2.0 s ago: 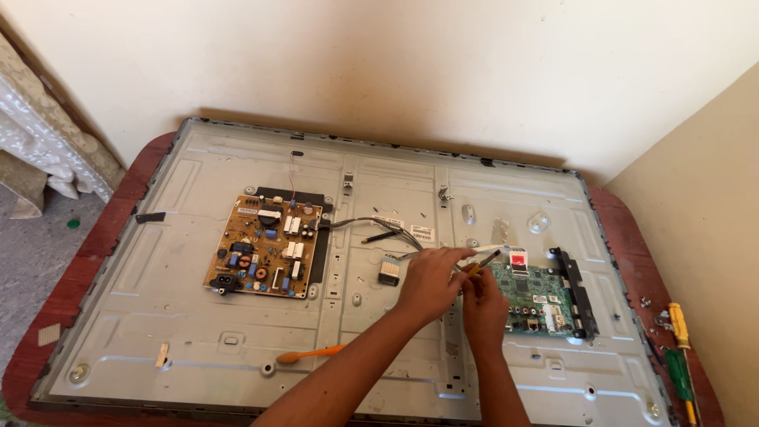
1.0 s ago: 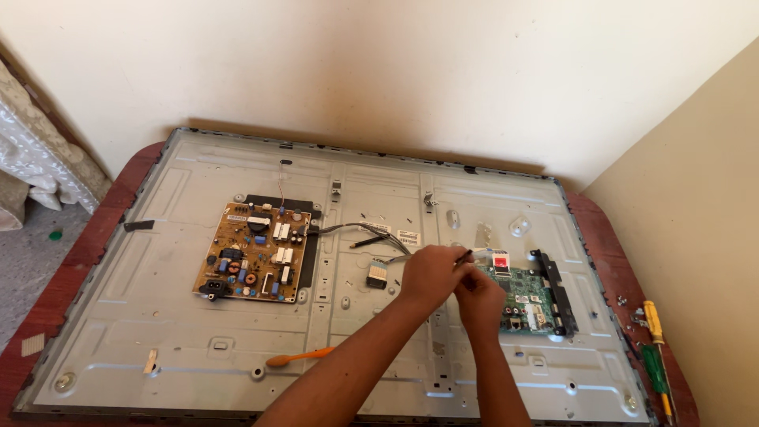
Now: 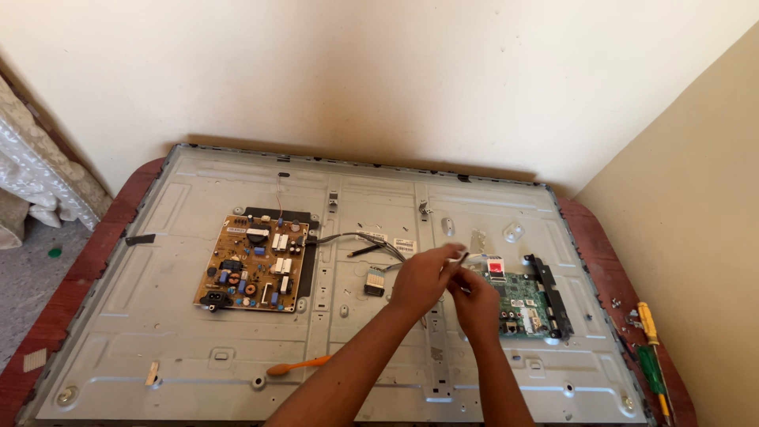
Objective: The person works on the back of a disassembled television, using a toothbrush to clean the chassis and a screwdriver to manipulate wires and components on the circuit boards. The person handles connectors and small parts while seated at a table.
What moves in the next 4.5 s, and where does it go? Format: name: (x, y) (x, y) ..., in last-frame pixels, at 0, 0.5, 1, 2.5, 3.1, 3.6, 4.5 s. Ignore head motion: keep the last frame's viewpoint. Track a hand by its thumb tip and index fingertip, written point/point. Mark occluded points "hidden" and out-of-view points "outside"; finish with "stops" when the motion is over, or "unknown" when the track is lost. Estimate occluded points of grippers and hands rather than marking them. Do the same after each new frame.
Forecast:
small yellow precision screwdriver: (458, 263) (463, 260) (459, 263) (472, 262) (448, 247) (369, 231) (438, 286)
left hand: (458, 265)/(460, 253) (468, 261)/(473, 252) (466, 260)/(472, 253) (471, 265)/(472, 253) (446, 227)/(444, 219) (374, 227)/(382, 224) (429, 298)/(443, 288)
right hand: (449, 281)/(451, 271) (448, 280)/(451, 265) (449, 279)/(453, 267) (456, 279)/(461, 269) (462, 280)/(456, 266) (419, 293)/(416, 285) (469, 302)/(472, 293)

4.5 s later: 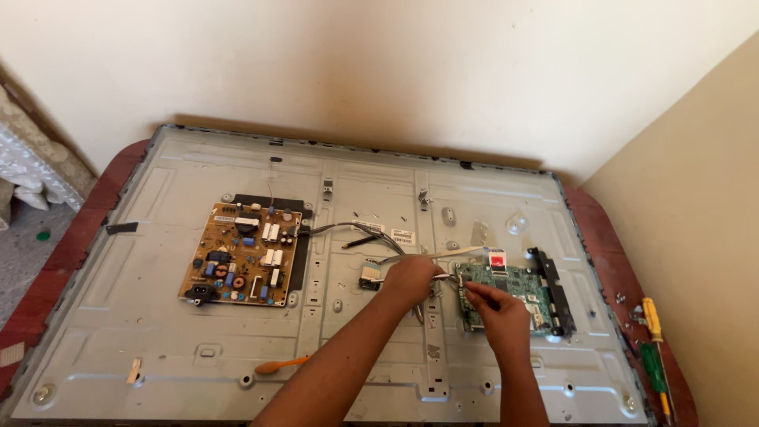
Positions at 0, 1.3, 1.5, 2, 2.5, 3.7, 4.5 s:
small yellow precision screwdriver: (436, 276) (427, 306) (427, 304) (389, 313) (406, 308) (382, 325) (387, 336)
small metal clip: (458, 280) (438, 305) (434, 304) (418, 306) stops
left hand: (427, 288)/(441, 278) (434, 317)/(432, 301) (433, 312)/(428, 298) (419, 312)/(416, 300) (415, 315)/(420, 303) (415, 317)/(415, 316) (415, 314)/(416, 309)
right hand: (469, 294)/(472, 284) (442, 310)/(447, 305) (441, 301)/(444, 300) (425, 298)/(423, 302) (421, 305)/(416, 309) (424, 316)/(425, 319) (425, 312)/(429, 308)

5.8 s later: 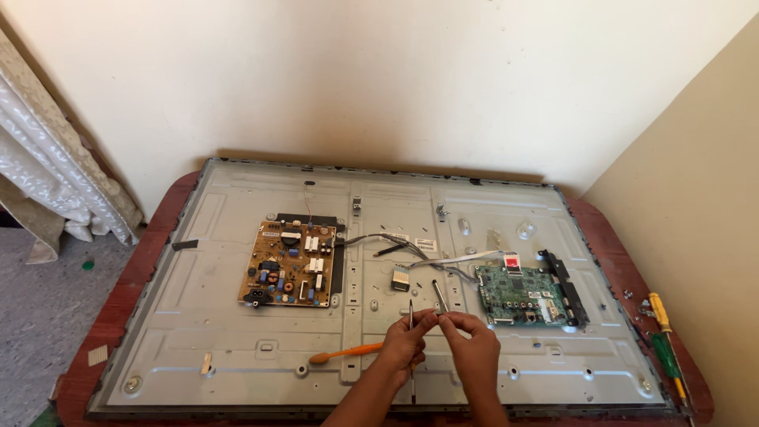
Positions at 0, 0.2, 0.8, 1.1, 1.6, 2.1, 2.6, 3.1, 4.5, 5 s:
small yellow precision screwdriver: (412, 346) (410, 348) (404, 331) (396, 330) (401, 340) (338, 342) (329, 361) (389, 312) (383, 191) (380, 197)
small metal clip: (439, 314) (439, 316) (432, 317) (428, 319) (547, 300) (638, 284) (634, 291) (629, 273) hidden hidden
left hand: (434, 312)/(434, 314) (431, 312)/(435, 318) (422, 311)/(428, 322) (413, 318)/(417, 324) (422, 339)/(422, 332) (364, 333)/(367, 334) (340, 331)/(349, 337) (370, 265)/(391, 266) (393, 297)/(382, 273) (395, 296)/(385, 274)
right hand: (444, 319)/(445, 318) (450, 315)/(442, 317) (436, 325)/(435, 323) (421, 334)/(428, 329) (542, 287)/(546, 283) (628, 292)/(638, 293) (630, 303)/(642, 304) (423, 296)/(413, 286) (385, 193)/(379, 184) (381, 199)/(375, 193)

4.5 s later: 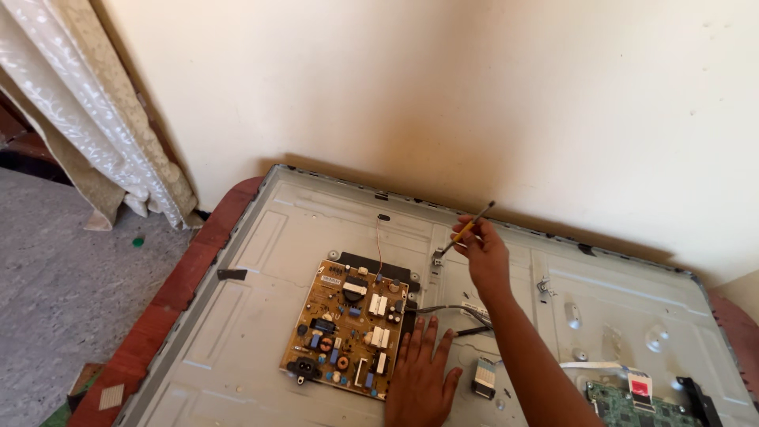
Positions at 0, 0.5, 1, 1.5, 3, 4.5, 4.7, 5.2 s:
small yellow precision screwdriver: (465, 229) (459, 235) (463, 237) (456, 226) (525, 285) (448, 298) stops
left hand: (458, 366)/(447, 330) (463, 368)/(452, 332) (465, 368)/(453, 332) (461, 362)/(450, 329) outside (392, 334)/(395, 299) (392, 338)/(393, 305) (418, 314)/(416, 282)
right hand: (467, 232)/(461, 219) (460, 239)/(455, 229) (464, 239)/(459, 230) (451, 233)/(454, 229) (512, 288)/(519, 274) (451, 301)/(450, 290) (452, 302)/(451, 291) (450, 308)/(449, 297)

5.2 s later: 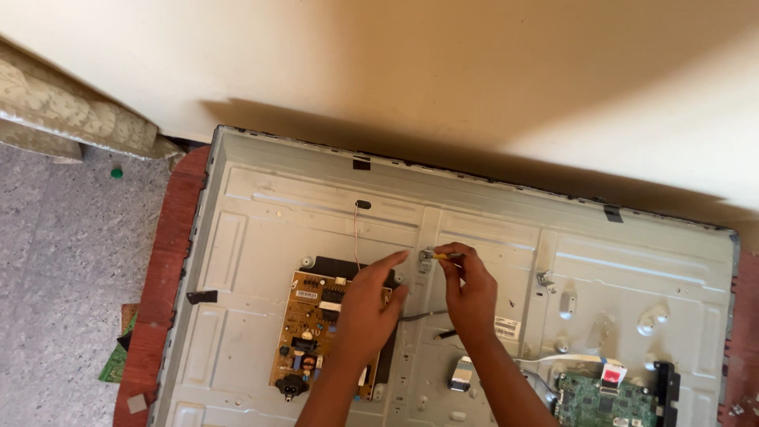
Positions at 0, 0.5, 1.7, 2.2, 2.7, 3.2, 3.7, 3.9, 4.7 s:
small yellow precision screwdriver: (442, 255) (441, 260) hidden hidden (433, 246) (363, 284) (342, 291) (409, 310) hidden
small metal clip: (425, 260) (425, 260) (425, 260) (425, 260) (425, 260) (425, 260) (425, 260) (425, 260) (386, 244)
left hand: (407, 286)/(406, 250) (445, 261)/(446, 249) (463, 247)/(450, 234) (464, 241)/(464, 228) (432, 228)/(425, 220) (318, 273)/(315, 266) (305, 268)/(302, 268) (378, 283)/(374, 279) (372, 250)/(364, 228)
right hand: (445, 260)/(444, 249) (434, 260)/(439, 246) (440, 242)/(445, 233) (446, 243)/(450, 233) (457, 244)/(456, 229) (417, 301)/(411, 294) (605, 399)/(609, 394) (704, 422)/outside (621, 381)/(621, 371)

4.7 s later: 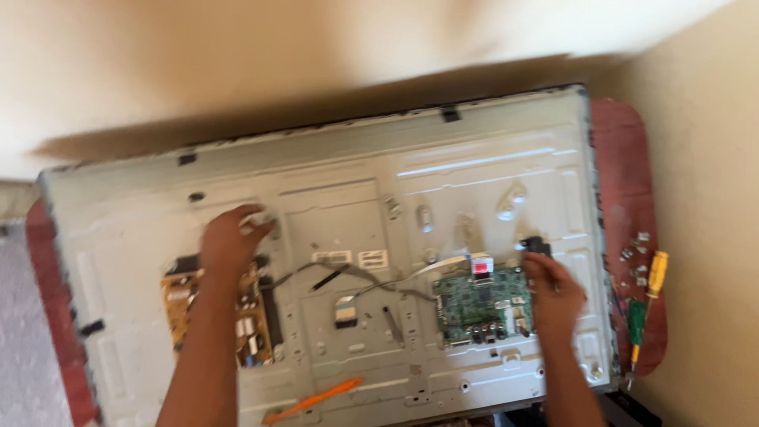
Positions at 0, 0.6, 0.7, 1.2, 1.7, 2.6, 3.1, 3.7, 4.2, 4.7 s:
small yellow precision screwdriver: hidden hidden hidden hidden hidden hidden (385, 347) (391, 325) hidden hidden
small metal clip: (266, 222) (309, 239) (315, 249) (325, 274) (334, 276) (351, 289) (421, 284) (620, 282) hidden hidden
left hand: (270, 228)/(257, 211) (315, 228)/(312, 229) (322, 245)/(319, 245) (335, 272)/(331, 271) (341, 275)/(339, 277) (347, 291)/(349, 288) (411, 291)/(409, 280) (397, 270)/(410, 275) (400, 280)/(416, 280) (459, 245)/(465, 219)
right hand: (531, 263)/(532, 254) (344, 238)/(342, 233) (339, 245)/(338, 239) (345, 274)/(349, 260) (354, 277)/(357, 269) (367, 286)/(366, 278) (429, 293)/(437, 282) (612, 278)/(627, 284) (607, 269)/(619, 272) (443, 273)/(437, 259)

